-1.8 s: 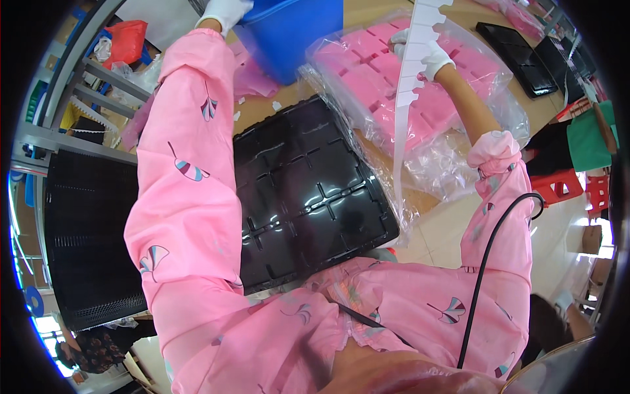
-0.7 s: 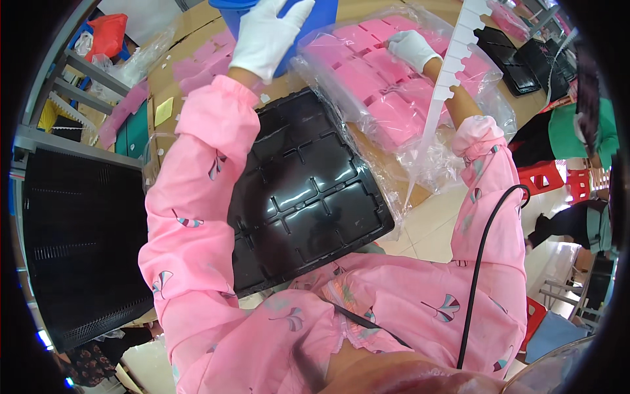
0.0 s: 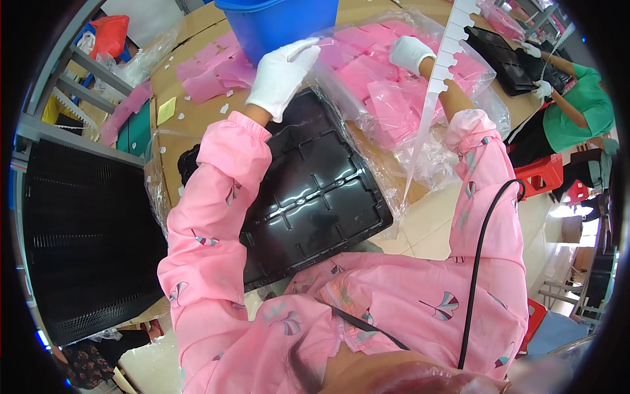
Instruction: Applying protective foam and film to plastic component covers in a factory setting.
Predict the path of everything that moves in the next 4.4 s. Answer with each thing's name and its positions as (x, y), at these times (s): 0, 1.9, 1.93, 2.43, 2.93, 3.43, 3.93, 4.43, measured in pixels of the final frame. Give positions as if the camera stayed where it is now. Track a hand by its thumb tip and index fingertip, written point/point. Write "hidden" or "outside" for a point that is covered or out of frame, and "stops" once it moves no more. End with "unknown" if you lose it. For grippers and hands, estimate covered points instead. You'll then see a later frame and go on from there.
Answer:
pink foam sheet with cross cutouts: (392, 79) (268, 138) (269, 136) (265, 140) (254, 132) (234, 159) (253, 173) (264, 180)
left hand: (317, 50)/(316, 42) (224, 190)/(204, 170) (224, 190)/(204, 171) (211, 185)/(208, 171) (193, 164)/(191, 151) (188, 192)/(163, 163) (218, 216)/(202, 188) (232, 231)/(219, 201)
right hand: (398, 63)/(401, 60) (437, 184)/(446, 173) (385, 194)/(368, 191) (353, 134)/(331, 118) (330, 108)/(322, 102) (352, 145)/(345, 143) (351, 165)/(344, 162) (359, 179)/(352, 177)

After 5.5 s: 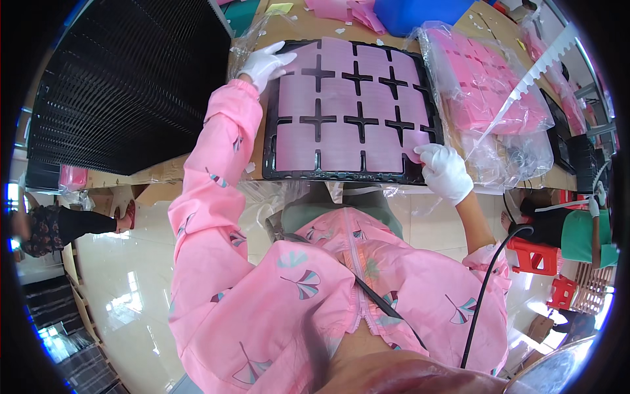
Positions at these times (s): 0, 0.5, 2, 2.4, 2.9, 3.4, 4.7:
pink foam sheet with cross cutouts: (346, 104) (354, 105) (360, 107) stops
left hand: (292, 54)/(284, 44) (293, 60)/(279, 43) (411, 101)/(402, 72) (417, 101)/(407, 75) (354, 92)/(343, 66) (332, 85)/(315, 60) (332, 86)/(306, 58)
right hand: (430, 166)/(424, 160) (426, 165)/(421, 158) (423, 167)/(419, 159) (423, 172)/(421, 163) (388, 85)/(398, 76) (389, 77)/(401, 68) (389, 84)/(401, 72)

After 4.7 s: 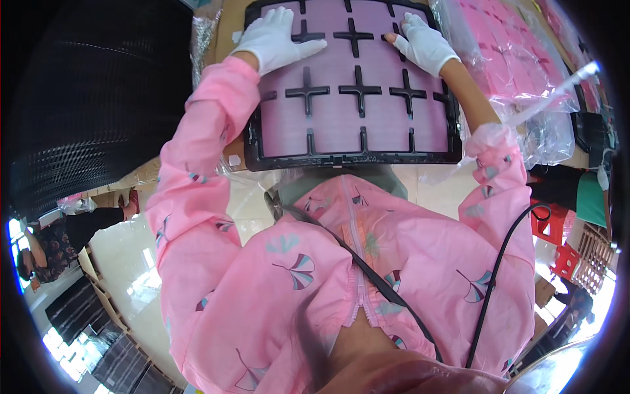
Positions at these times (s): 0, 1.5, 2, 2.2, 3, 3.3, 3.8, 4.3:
left hand: (320, 46)/(284, 15) (311, 176)/(293, 118) (294, 198)/(285, 136) (307, 185)/(294, 124) (313, 61)/(282, 28) (318, 36)/(285, 14) (315, 38)/(285, 9) (327, 38)/(290, 10)
right hand: (391, 38)/(406, 24) (413, 158)/(422, 130) (435, 176)/(436, 146) (424, 169)/(425, 139) (400, 45)/(408, 32) (392, 20)/(404, 18) (389, 22)/(405, 24) (406, 36)/(408, 28)

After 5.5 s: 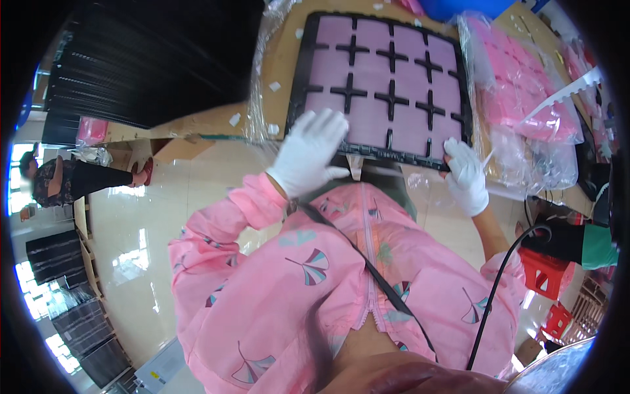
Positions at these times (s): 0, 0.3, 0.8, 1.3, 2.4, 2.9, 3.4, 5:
pink foam sheet with cross cutouts: (388, 81) (386, 76) (436, 41) hidden hidden hidden hidden hidden
black plastic tray: (388, 84) (385, 80) (408, 47) outside hidden hidden hidden hidden
long white sticker strip: (551, 100) (551, 100) (551, 100) (551, 100) (551, 100) (551, 100) (551, 100) (472, 105)
left hand: (344, 170)/(345, 122) (371, 154)/(382, 125) (325, 57)/(350, 37) unknown
right hand: (447, 177)/(449, 156) (451, 168)/(455, 153) (537, 179)/(568, 119) (467, 127)/(481, 94) (434, 138)/(433, 125) (432, 140)/(430, 129) (501, 121)/(479, 110) (465, 135)/(479, 119)

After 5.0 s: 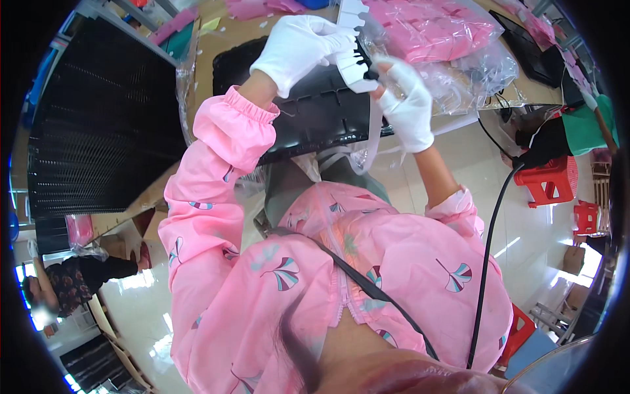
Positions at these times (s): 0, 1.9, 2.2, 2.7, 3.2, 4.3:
long white sticker strip: (352, 59) (280, 110) (282, 107) (288, 81) (286, 64) (408, 75)
left hand: (350, 37)/(347, 38) (306, 43)/(308, 45) (310, 43)/(312, 45) (324, 46)/(323, 51) (321, 42)/(322, 47) (397, 113)/(404, 112)
right hand: (365, 89)/(373, 68) (375, 114)/(377, 115) (374, 116)/(373, 114) (367, 83)/(364, 72) (327, 79)/(324, 65) (254, 126)/(252, 126)

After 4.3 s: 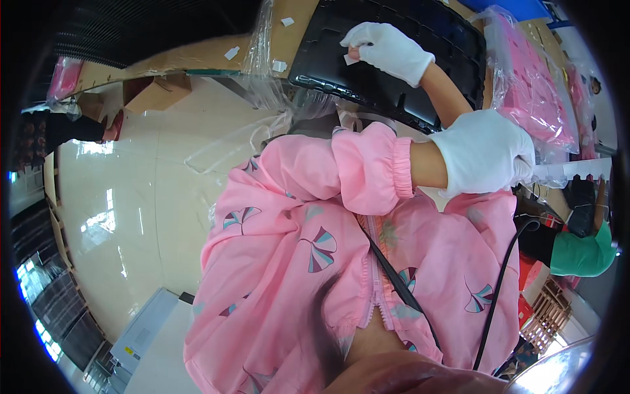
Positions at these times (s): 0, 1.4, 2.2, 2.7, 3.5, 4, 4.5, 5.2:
long white sticker strip: (561, 171) (476, 90) (486, 65) (547, 90) (534, 75) (537, 79) (464, 57) (472, 60)
small white adhesive tab: (351, 59) hidden hidden (332, 67) stops
left hand: (522, 172)/(521, 172) (506, 70)/(502, 68) (491, 49)/(491, 51) (503, 92)/(505, 93) (484, 68)/(483, 71) (484, 71)/(484, 75) (489, 41)/(486, 44) (485, 41)/(484, 41)
right hand: (354, 52)/(348, 51) (507, 98)/(521, 89) (480, 88)/(491, 88) outside outside outside (495, 67)/(500, 59) (467, 77)/(476, 73)

